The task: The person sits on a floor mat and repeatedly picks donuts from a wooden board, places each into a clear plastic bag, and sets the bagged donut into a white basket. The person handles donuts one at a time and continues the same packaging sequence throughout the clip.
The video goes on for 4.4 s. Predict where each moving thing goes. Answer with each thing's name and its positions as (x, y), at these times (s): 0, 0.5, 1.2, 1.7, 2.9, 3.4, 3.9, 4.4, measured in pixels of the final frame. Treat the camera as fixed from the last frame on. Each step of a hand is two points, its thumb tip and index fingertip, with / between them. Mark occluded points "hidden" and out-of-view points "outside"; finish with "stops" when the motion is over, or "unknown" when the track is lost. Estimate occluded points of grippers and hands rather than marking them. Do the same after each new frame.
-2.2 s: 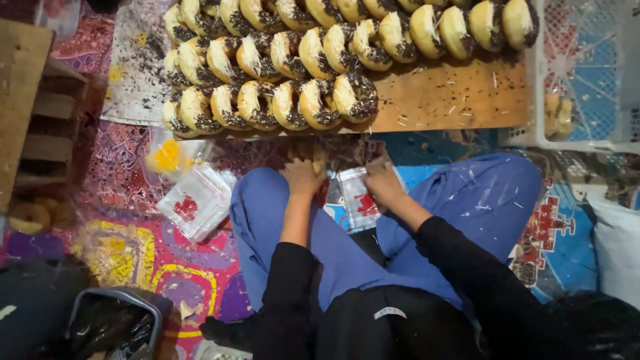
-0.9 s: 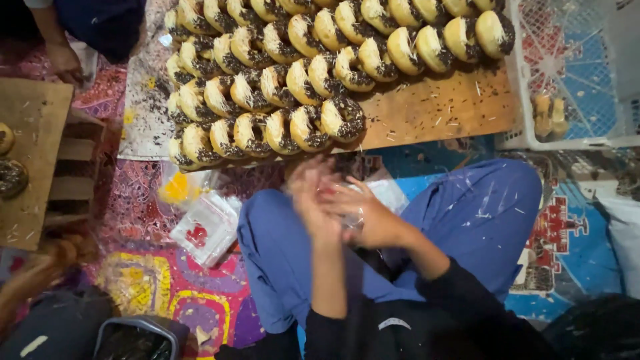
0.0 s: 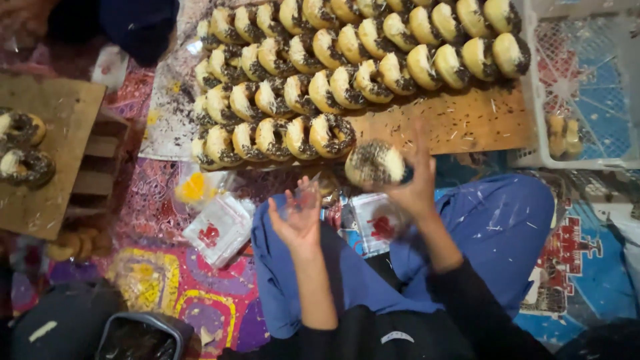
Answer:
chocolate and cheese donut: (376, 165) (342, 214) (324, 209) (389, 233) (324, 243) (296, 235) (313, 182) (318, 188)
clear bag with red logo: (303, 203) (319, 211) (326, 212) (385, 237) (324, 246) (298, 239) (314, 186) (319, 191)
left hand: (269, 200)/(285, 193) (303, 210)/(298, 186) (335, 217)/(324, 184) (379, 250)/(369, 241) (294, 212)/(294, 210) (281, 256)/(280, 262) (294, 192)/(285, 185) (307, 195)/(299, 187)
right hand: (365, 190)/(423, 124) (327, 229)/(363, 170) (354, 224)/(377, 176) (401, 219)/(387, 190) (372, 244)/(350, 191) (318, 242)/(321, 246) (336, 190)/(341, 187) (374, 216)/(370, 209)

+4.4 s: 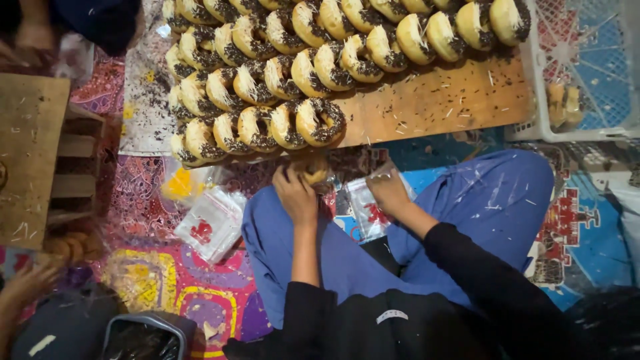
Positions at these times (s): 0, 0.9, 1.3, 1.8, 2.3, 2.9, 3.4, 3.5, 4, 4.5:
chocolate and cheese donut: (320, 122) (320, 122) (320, 122) (348, 156) (354, 190) (358, 167) (368, 163) (364, 164) (368, 154) (359, 170)
clear bag with red logo: (370, 205) (303, 195) (272, 213) (285, 197) (302, 171) (309, 179) (314, 174) (314, 175) (316, 173) (319, 176)
left hand: (303, 176)/(294, 168) (268, 186)/(265, 181) (236, 215)/(245, 207) (257, 201)/(269, 193) (287, 186)/(288, 170) (297, 191)/(302, 173) (310, 189)/(308, 174) (314, 188)/(311, 176) (317, 196)/(308, 176) (318, 202)/(310, 180)
right hand: (373, 193)/(370, 186) (322, 186)/(329, 186) (380, 120)/(398, 80) (350, 175)/(387, 115) (352, 207)/(391, 144) (362, 184)/(403, 104) (370, 182)/(410, 94) (366, 184)/(402, 94) (371, 174)/(403, 88) (362, 189)/(383, 106)

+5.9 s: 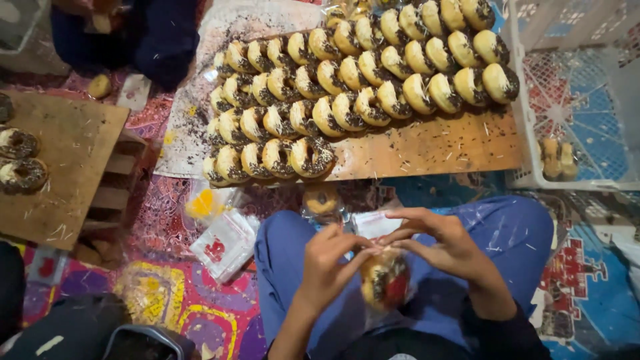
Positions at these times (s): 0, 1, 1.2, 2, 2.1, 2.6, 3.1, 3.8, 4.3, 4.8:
chocolate and cheese donut: (321, 202) (321, 202) (321, 202) (321, 202) (321, 202) (321, 202) (313, 235) (298, 297) (325, 314) (599, 141)
chocolate and cheese donut: (385, 279) (345, 244) (342, 243) (304, 266) (309, 258) (303, 259) (325, 211) (299, 290) (319, 303) (579, 150)
clear bag with red logo: (322, 205) (322, 205) (322, 205) (322, 205) (322, 205) (322, 205) (314, 238) (299, 299) (325, 316) (598, 141)
clear bag with red logo: (385, 280) (344, 248) (342, 247) (305, 271) (311, 265) (304, 263) (325, 213) (299, 290) (319, 303) (579, 150)
stack of bagged donuts: hidden hidden hidden hidden hidden hidden hidden (308, 316) (338, 333) (637, 124)
left hand: (372, 253)/(368, 246) (349, 276)/(348, 270) (347, 268)/(340, 273) (269, 232)/(270, 234) (279, 220)/(277, 226) (287, 271)/(285, 278) (313, 190)/(317, 198) (333, 350)/(301, 294) (304, 296)/(311, 280) (374, 261)/(335, 223)
right hand: (395, 244)/(384, 211) (363, 278)/(356, 264) (354, 275)/(350, 266) (347, 274)/(332, 220) (321, 235)/(321, 222) (324, 261)/(333, 261) (328, 197)/(330, 206) (328, 341)/(305, 279) (355, 346)/(321, 297) (574, 156)/(635, 130)

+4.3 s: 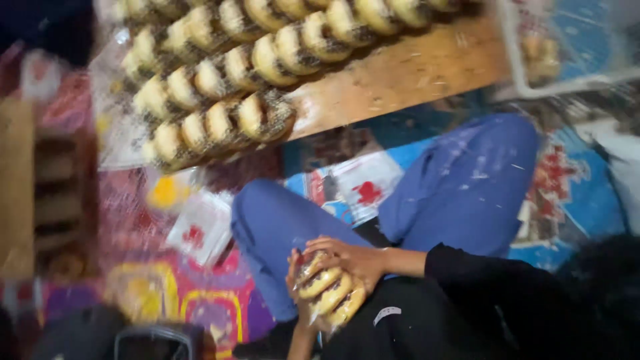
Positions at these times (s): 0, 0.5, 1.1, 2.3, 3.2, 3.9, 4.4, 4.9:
chocolate and cheese donut: (322, 282) (596, 35) (561, 58) (561, 58) hidden hidden hidden hidden
chocolate and cheese donut: (315, 267) (571, 49) (529, 66) hidden hidden hidden hidden hidden
chocolate and cheese donut: (266, 117) (266, 117) (266, 117) (266, 117) (266, 117) (266, 117) (266, 117) (273, 129)
clear bag with red logo: (322, 283) (595, 35) (561, 58) (561, 58) hidden hidden hidden hidden
clear bag with red logo: (315, 267) (571, 49) (529, 66) hidden hidden hidden hidden hidden
clear bag with red logo: (364, 187) (364, 187) (364, 187) (364, 187) (364, 187) (362, 201) (370, 176) (256, 235)
stack of bagged donuts: (338, 300) (601, 34) (572, 59) (589, 68) stops
left hand: (298, 269)/(302, 248) (360, 223)/(313, 190) (312, 208)/(286, 192) (346, 187)/(339, 170) (328, 201)/(324, 192) (334, 225)/(334, 219) (388, 220)/(388, 200) (222, 243)/(230, 233)
right hand: (357, 306)/(314, 270) (566, 59)/(638, 12) (591, 37)/(615, 22) (487, 46)/(490, 54) (552, 46)/(546, 39) (356, 190)/(353, 187) (365, 204)/(354, 174) (266, 151)/(289, 114)

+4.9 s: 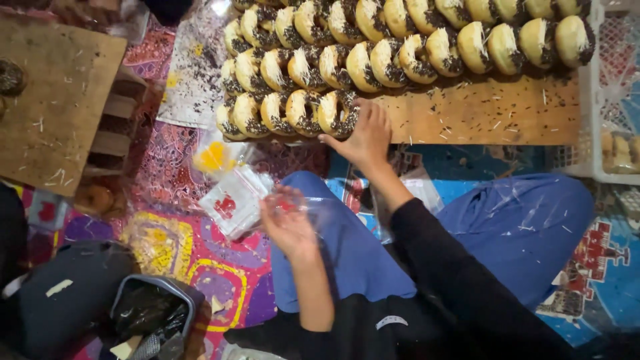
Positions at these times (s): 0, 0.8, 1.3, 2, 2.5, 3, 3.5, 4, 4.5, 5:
chocolate and cheese donut: (339, 114) (384, 115) (373, 207) (389, 208) (404, 220) (342, 239) (364, 243) (338, 259) (333, 263) (335, 252)
clear bag with red logo: (293, 210) (298, 205) (354, 197) (384, 210) (402, 226) (354, 243) (366, 245) (340, 265) (332, 266) (335, 255)
left hand: (259, 208)/(268, 201) (263, 208)/(283, 190) (316, 203)/(324, 169) (370, 206)/(355, 181) (404, 256)/(402, 251) (351, 270)/(351, 262) (371, 267)/(368, 267) (310, 232)/(314, 236) (312, 272)/(312, 278) (318, 263)/(317, 270)
right hand: (326, 134)/(360, 104) (358, 130)/(424, 95) (353, 223)/(400, 166) (401, 222)/(420, 189) (426, 241)/(409, 227) (424, 222)/(430, 219) (383, 269)/(374, 261) (393, 241)/(380, 196) (353, 252)/(358, 266) (358, 254)/(365, 237)

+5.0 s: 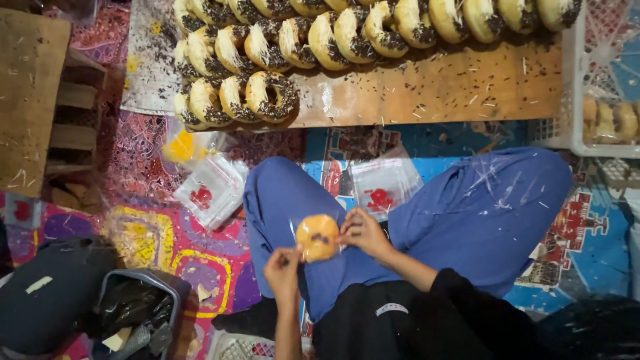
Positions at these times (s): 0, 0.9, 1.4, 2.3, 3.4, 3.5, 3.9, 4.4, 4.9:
chocolate and cheese donut: (317, 237) (334, 141) (334, 139) (327, 145) stops
chocolate and cheese donut: (271, 96) (271, 96) (271, 96) (271, 96) (271, 96) (271, 96) (271, 96) (259, 100) (340, 105)
clear bag with red logo: (317, 240) (334, 142) (335, 140) (327, 147) stops
clear bag with red logo: (381, 192) (378, 193) (376, 196) (377, 213) (400, 198) (382, 199) (332, 207) (192, 224) (239, 203)
left hand: (300, 250)/(299, 257) (349, 151)/(341, 155) (360, 141)/(330, 121) (409, 243)/(418, 222) (354, 172)/(346, 147) (339, 188)/(359, 151) (327, 184)/(349, 155) (204, 220)/(220, 202) (236, 200)/(254, 179)
right hand: (340, 238)/(347, 221) (384, 191)/(385, 193) (390, 215)/(388, 211) (387, 226)/(378, 197) (382, 201)/(394, 167) (377, 209)/(374, 174) (343, 223)/(340, 195) (252, 123)/(276, 68) (354, 133)/(390, 86)

